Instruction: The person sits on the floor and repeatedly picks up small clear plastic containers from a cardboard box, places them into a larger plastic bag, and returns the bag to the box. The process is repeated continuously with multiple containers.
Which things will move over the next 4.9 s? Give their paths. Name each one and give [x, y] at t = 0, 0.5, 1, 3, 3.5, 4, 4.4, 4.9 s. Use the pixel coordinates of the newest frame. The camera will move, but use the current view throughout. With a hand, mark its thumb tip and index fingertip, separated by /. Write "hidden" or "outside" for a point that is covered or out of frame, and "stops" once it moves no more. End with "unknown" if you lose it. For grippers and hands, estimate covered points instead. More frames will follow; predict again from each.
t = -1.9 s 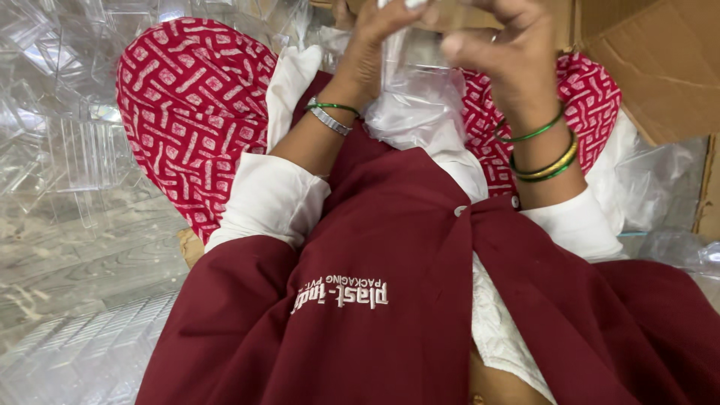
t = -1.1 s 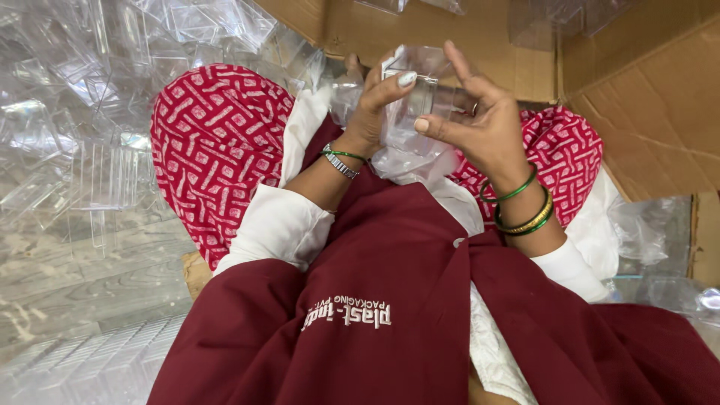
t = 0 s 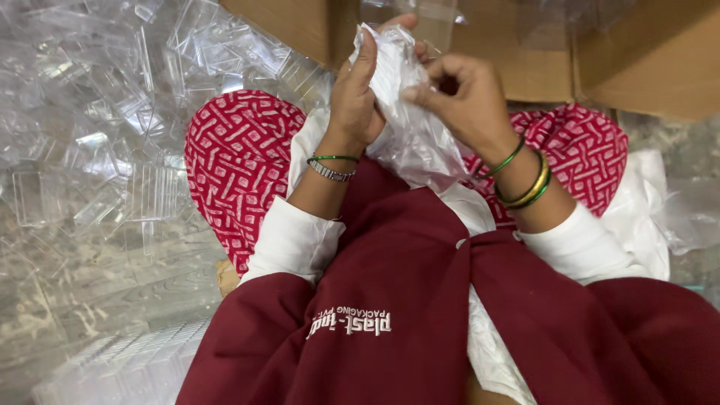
bunch of thin clear plastic bags: [407, 113] [436, 150] [440, 144] [420, 138] [449, 138] [418, 133] [411, 111] outside
left hand: [360, 34]/[406, 20] [434, 99]/[428, 86] [410, 72]/[414, 81] [433, 87]/[437, 67] [474, 103]/[470, 81] [408, 87]/[405, 74] [412, 45]/[418, 49] outside
right hand: [423, 87]/[428, 84] [478, 101]/[481, 92] [477, 78]/[466, 98] [700, 169]/[700, 173] [475, 119]/[485, 105] [446, 82]/[448, 71] [465, 32]/[460, 38] unknown

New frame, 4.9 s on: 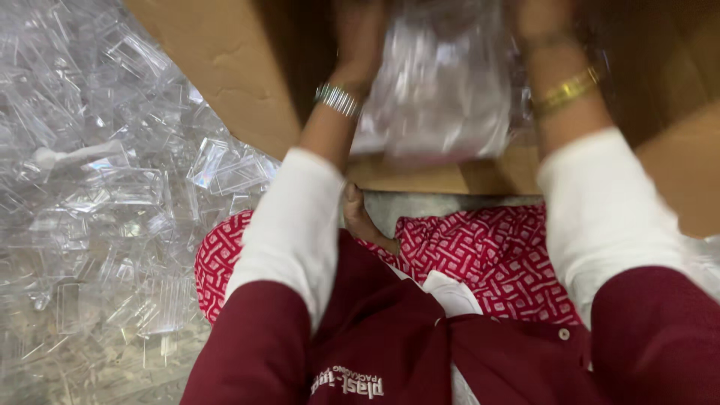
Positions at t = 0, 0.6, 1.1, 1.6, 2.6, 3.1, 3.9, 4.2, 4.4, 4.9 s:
bunch of thin clear plastic bags: [439, 84] [438, 60] [471, 228] [489, 286] [447, 231] [449, 255] [459, 245] [465, 250] [466, 238] [465, 215]
left hand: [381, 3]/[388, 4] [388, 9]/outside [455, 183]/[460, 169] [455, 188]/[446, 187] [394, 169]/[398, 176] [433, 211]/[430, 160] [434, 183]/[438, 159] [435, 183]/[438, 160] [437, 180]/[436, 166] [442, 161]/[443, 147]

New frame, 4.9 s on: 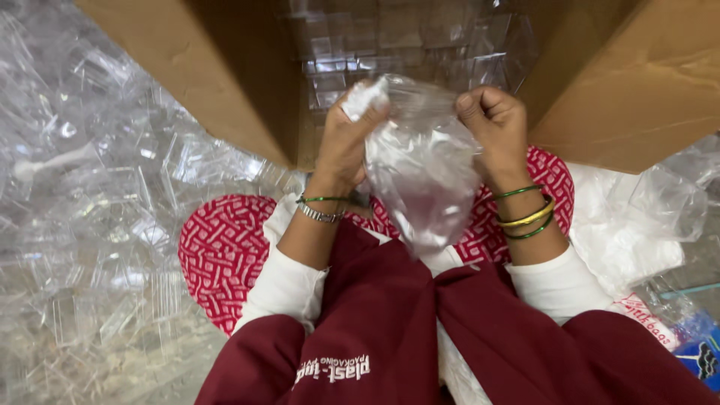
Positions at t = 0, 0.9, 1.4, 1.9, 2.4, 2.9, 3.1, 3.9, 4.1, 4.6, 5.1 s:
bunch of thin clear plastic bags: [419, 158] [411, 156] [389, 168] [412, 211] [420, 227] [429, 252] [430, 252] [452, 228] [438, 219] [435, 229] [474, 239]
small clear plastic container: hidden hidden [438, 21] [404, 134] [418, 155] [453, 195] [454, 196] hidden hidden hidden hidden
clear plastic container lid: hidden hidden hidden [479, 149] [488, 200] [472, 206] [473, 207] hidden hidden hidden hidden
left hand: [388, 109]/[387, 97] [388, 83]/[383, 72] [396, 120]/[362, 71] [391, 162]/[400, 129] [406, 179]/[417, 144] [428, 203]/[452, 167] [427, 203]/[450, 169] [461, 190]/[479, 151] [446, 168]/[455, 154] [453, 174]/[453, 174] [466, 173]/[472, 181]

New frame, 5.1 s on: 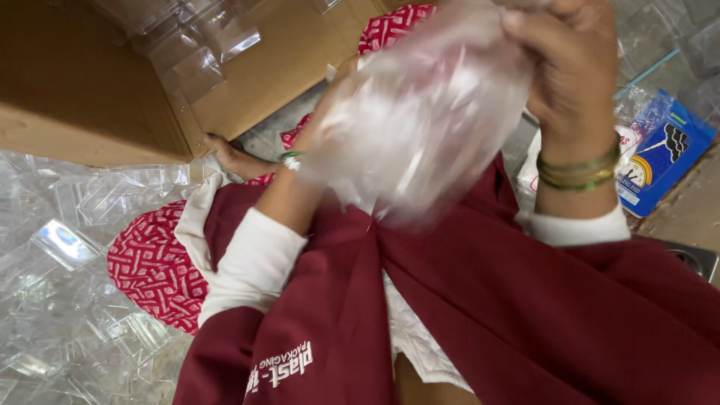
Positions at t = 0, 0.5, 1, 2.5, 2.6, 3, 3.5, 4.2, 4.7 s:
bunch of thin clear plastic bags: [399, 129] [382, 141] [325, 137] [328, 144] [336, 140] [346, 164] [352, 167] [358, 176] [362, 179]
small clear plastic container: hidden hidden hidden hidden hidden [311, 81] [333, 83] [363, 98] [372, 101]
clear plastic container lid: hidden hidden hidden hidden hidden hidden [390, 78] [380, 89] [393, 100]
left hand: [363, 62]/[375, 68] [390, 64]/[398, 72] [373, 102]/[381, 99] [261, 93]/[263, 92] [267, 84]/[273, 79] [309, 107]/[303, 70] [327, 104]/[325, 73] [345, 111]/[350, 79] [361, 115]/[366, 73]
right hand: [503, 28]/[499, 30] [493, 44]/[488, 50] [443, 134]/[432, 90] unknown

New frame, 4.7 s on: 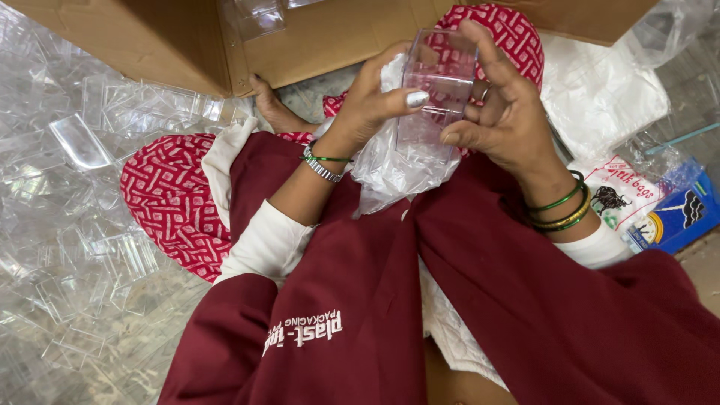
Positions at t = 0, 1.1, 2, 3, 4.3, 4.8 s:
bunch of thin clear plastic bags: [399, 160] [432, 113] [470, 106] [439, 146] [310, 50] [326, 50]
left hand: [421, 95]/[434, 57] [427, 50]/[424, 28] [481, 38]/[482, 54] [447, 68]/[450, 75] [294, 28]/[288, 10] unknown
right hand: [446, 136]/[467, 31] [500, 80]/[509, 58] [567, 67]/[557, 53] [526, 90]/[507, 82] unknown

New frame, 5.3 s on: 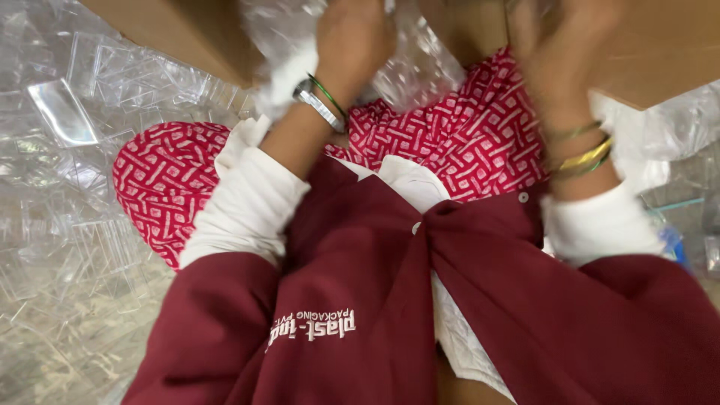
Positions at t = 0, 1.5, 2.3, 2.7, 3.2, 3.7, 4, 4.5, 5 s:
bunch of thin clear plastic bags: [371, 56] [407, 119] [392, 172] [394, 176] [398, 180] [401, 184] [409, 147] [440, 144] [443, 132]
small clear plastic container: hidden [417, 24] [458, 77] [460, 86] [470, 101] [486, 119] [538, 140] hidden hidden
clear plastic container lid: hidden [445, 274] [486, 118] [493, 125] [493, 127] [509, 138] hidden hidden hidden
left hand: [386, 25]/[372, 23] [404, 46]/outside [453, 99]/[462, 32] [464, 101]/[469, 43] [473, 113]/[474, 56] [484, 110]/[491, 58] [471, 39]/[450, 42] [486, 73]/[497, 31] [451, 81]/[463, 64]

